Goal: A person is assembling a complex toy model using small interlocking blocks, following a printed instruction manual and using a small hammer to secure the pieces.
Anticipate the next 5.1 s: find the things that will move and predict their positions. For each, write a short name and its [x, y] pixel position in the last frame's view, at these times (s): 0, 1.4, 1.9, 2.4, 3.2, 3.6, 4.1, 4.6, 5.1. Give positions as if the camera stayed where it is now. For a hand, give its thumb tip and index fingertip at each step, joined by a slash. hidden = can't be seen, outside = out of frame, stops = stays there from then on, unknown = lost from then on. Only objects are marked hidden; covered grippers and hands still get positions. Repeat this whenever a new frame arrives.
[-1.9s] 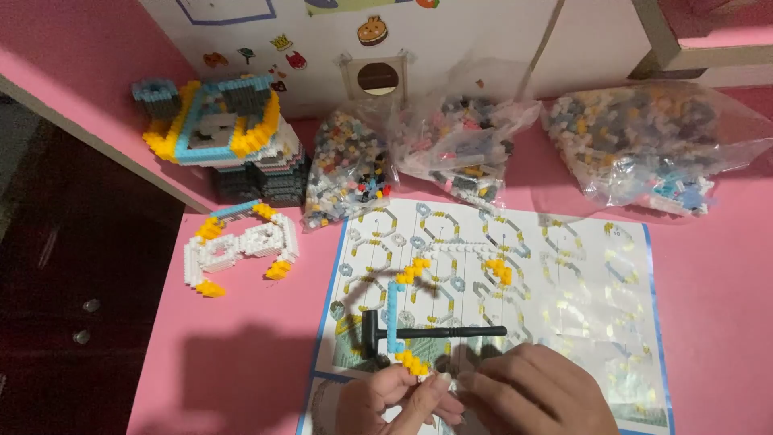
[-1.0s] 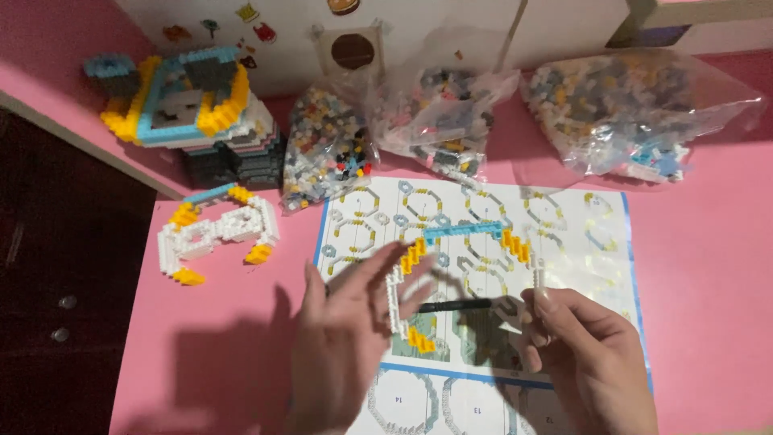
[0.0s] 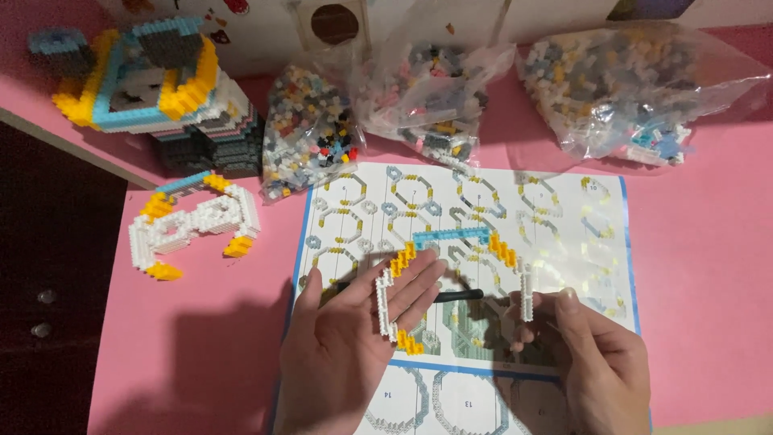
open ring of blue, yellow and white blocks: [452, 236] [452, 241] [424, 233] [369, 240] [358, 238] [370, 242] [379, 242] [373, 246] [395, 241]
small white block: hidden hidden hidden hidden hidden hidden hidden [521, 313] [474, 329]
left hand: [317, 266]/[397, 255] [319, 265]/[388, 267] [484, 298]/[496, 320] [438, 293]/[474, 297] [403, 293]/[451, 304] [408, 309]/[440, 300] [415, 313]/[441, 307] [421, 304]/[449, 306] [425, 315]/[424, 295]
right hand: [563, 291]/[526, 308] [541, 319]/[530, 323] [515, 336]/[499, 334] [603, 267]/[611, 255] [670, 131]/[670, 133] [680, 128]/[691, 147] [742, 171]/[731, 183] [561, 314]/[539, 307] [488, 333]/[478, 327]

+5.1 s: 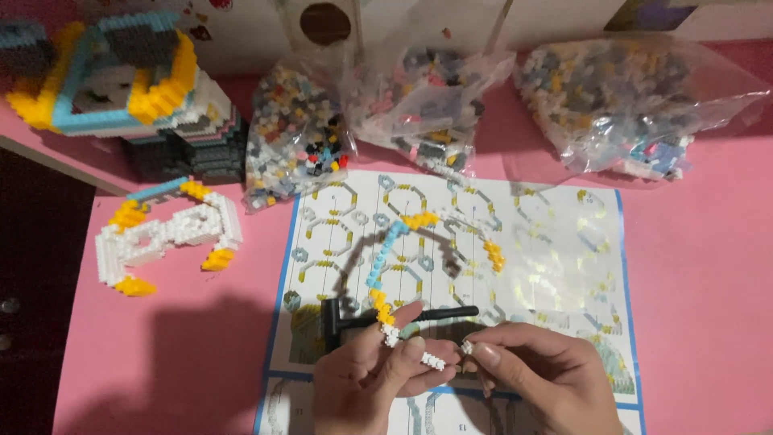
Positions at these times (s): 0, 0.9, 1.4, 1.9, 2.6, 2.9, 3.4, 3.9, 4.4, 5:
open ring of blue, yellow and white blocks: [385, 254] [389, 254] [390, 253] [388, 252] [389, 252] [395, 254] [399, 253] [363, 250] [342, 249] [359, 248]
small white block: [466, 347] [448, 358] [448, 355] [446, 357] [446, 357] [445, 361] [445, 364] [455, 354] [442, 337] hidden
left hand: [416, 334]/[414, 309] [405, 338]/[418, 322] [408, 335]/[427, 319] [408, 339]/[428, 329] [409, 340]/[428, 326] [408, 341]/[430, 322] [406, 345]/[429, 322] [399, 344]/[438, 330] [393, 332]/[426, 300] [402, 327]/[435, 339]
right hand: [481, 352]/[470, 344] [461, 359]/[446, 352] [462, 353]/[455, 367] [463, 354]/[453, 365] [462, 354]/[455, 366] [459, 357]/[456, 372] [459, 360]/[453, 373] [467, 361]/[462, 354] [429, 347]/[430, 353] [432, 339]/[429, 359]

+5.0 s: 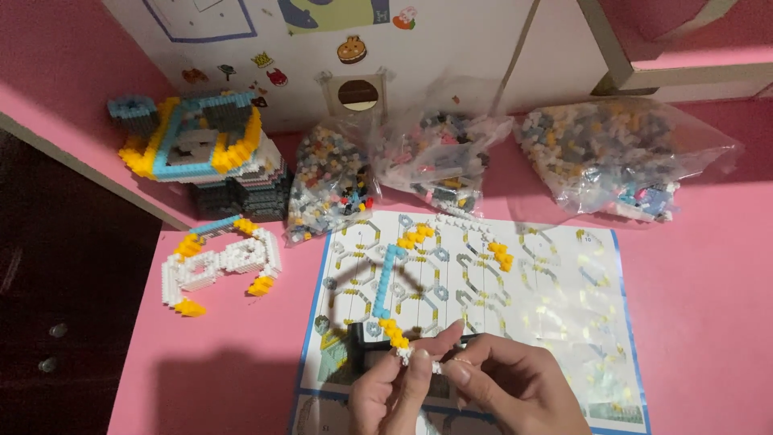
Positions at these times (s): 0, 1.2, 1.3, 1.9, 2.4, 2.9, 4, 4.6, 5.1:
open ring of blue, yellow and white blocks: [385, 280] [456, 251] [488, 229] [481, 252] [470, 255] [440, 350] hidden [412, 362] [419, 372]
left hand: [423, 349]/[452, 363] [440, 372]/[469, 364] [397, 430]/[439, 397] [405, 313]/[443, 298] [401, 322]/[426, 304] [409, 329]/[435, 304] [443, 285]/[464, 302] [456, 289]/[476, 314] [460, 286]/[477, 314]
right hand: [450, 365]/[448, 384] [527, 376]/[513, 375] [581, 338]/[559, 350] [562, 329]/[549, 341] [574, 324]/[544, 344] [538, 354]/[552, 377] [712, 168]/[697, 174] [708, 185]/[710, 194] [711, 166]/[712, 182]

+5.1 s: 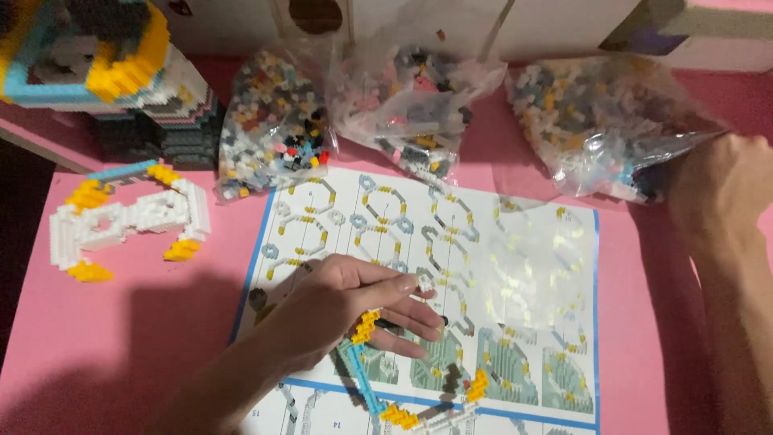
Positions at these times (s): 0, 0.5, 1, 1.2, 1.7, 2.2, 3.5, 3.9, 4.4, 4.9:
open ring of blue, yellow and white blocks: [360, 377] [366, 378] [359, 381] [359, 383] [374, 409] [366, 343] [356, 340] [379, 370] [402, 409] [359, 409]
small yellow block: hidden hidden hidden hidden hidden hidden [680, 168] [573, 312] [563, 328] [563, 328]
left hand: [417, 280]/[435, 310] [418, 277]/[436, 307] [416, 282]/[434, 307] [417, 283]/[435, 315] [431, 307]/[446, 338] [411, 296]/[438, 314] [403, 294]/[424, 304] [408, 284]/[415, 317] [388, 348]/[411, 335] [358, 375]/[366, 345]
right hand: [702, 152]/[699, 170] [669, 146]/[655, 128] [667, 154]/[660, 153] [700, 154]/[690, 142] [658, 351]/[697, 334] [686, 160]/[678, 171] [685, 181]/[691, 181] [585, 339]/[581, 323] [641, 288]/[627, 285] [719, 196]/[700, 175]

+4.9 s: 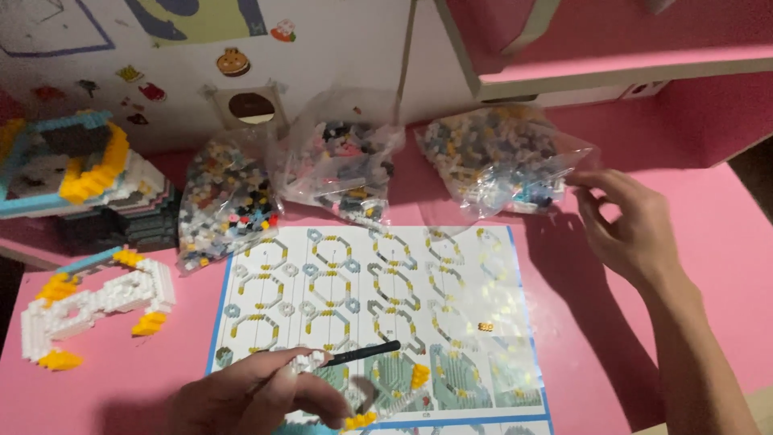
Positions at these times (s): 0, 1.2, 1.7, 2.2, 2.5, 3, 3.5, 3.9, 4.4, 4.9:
open ring of blue, yellow and white blocks: [308, 425] [286, 376] [284, 379] [351, 281] [355, 277] [338, 290] [332, 286] [309, 288] [331, 285] [331, 297]
small yellow block: [486, 326] hidden [407, 429] hidden hidden hidden [450, 367] [474, 358] [424, 394] [402, 393]
right hand: [586, 198]/[569, 184] [448, 434]/outside [383, 433]/outside [399, 387]/[417, 416] [388, 385]/[400, 412] [392, 396]/[396, 407] [422, 409]/[422, 402] [442, 398]/[439, 376] [437, 399]/[423, 385] [409, 406]/[408, 397]

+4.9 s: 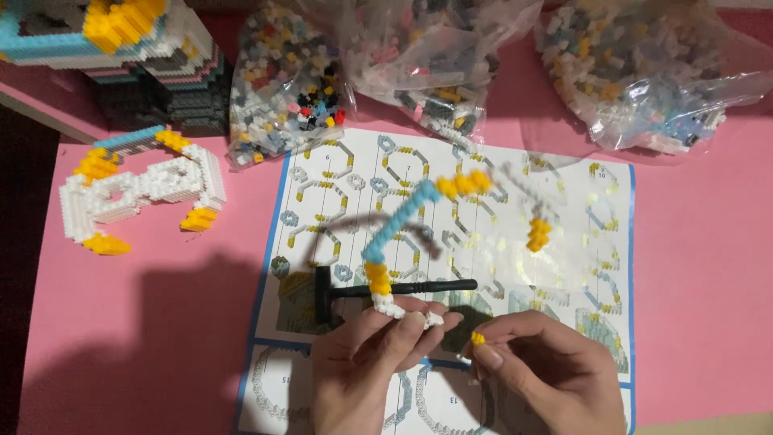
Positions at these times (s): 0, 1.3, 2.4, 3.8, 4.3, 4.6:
open ring of blue, yellow and white blocks: [400, 220] [412, 201] [438, 212] [465, 214] [478, 221] [484, 219]
small yellow block: [478, 340] [451, 328] [464, 348] [465, 384] [455, 369] [460, 370]
left hand: [414, 313]/[428, 319] [415, 312]/[429, 304] [421, 322]/[433, 314] [415, 334]/[422, 319] [430, 349]/[439, 326] [433, 346]/[441, 323]
right hand: [480, 353]/[478, 343] [454, 338]/[457, 328] [458, 356]/[470, 336] [458, 401]/[462, 383] [457, 378]/[455, 377] [461, 375]/[462, 378]

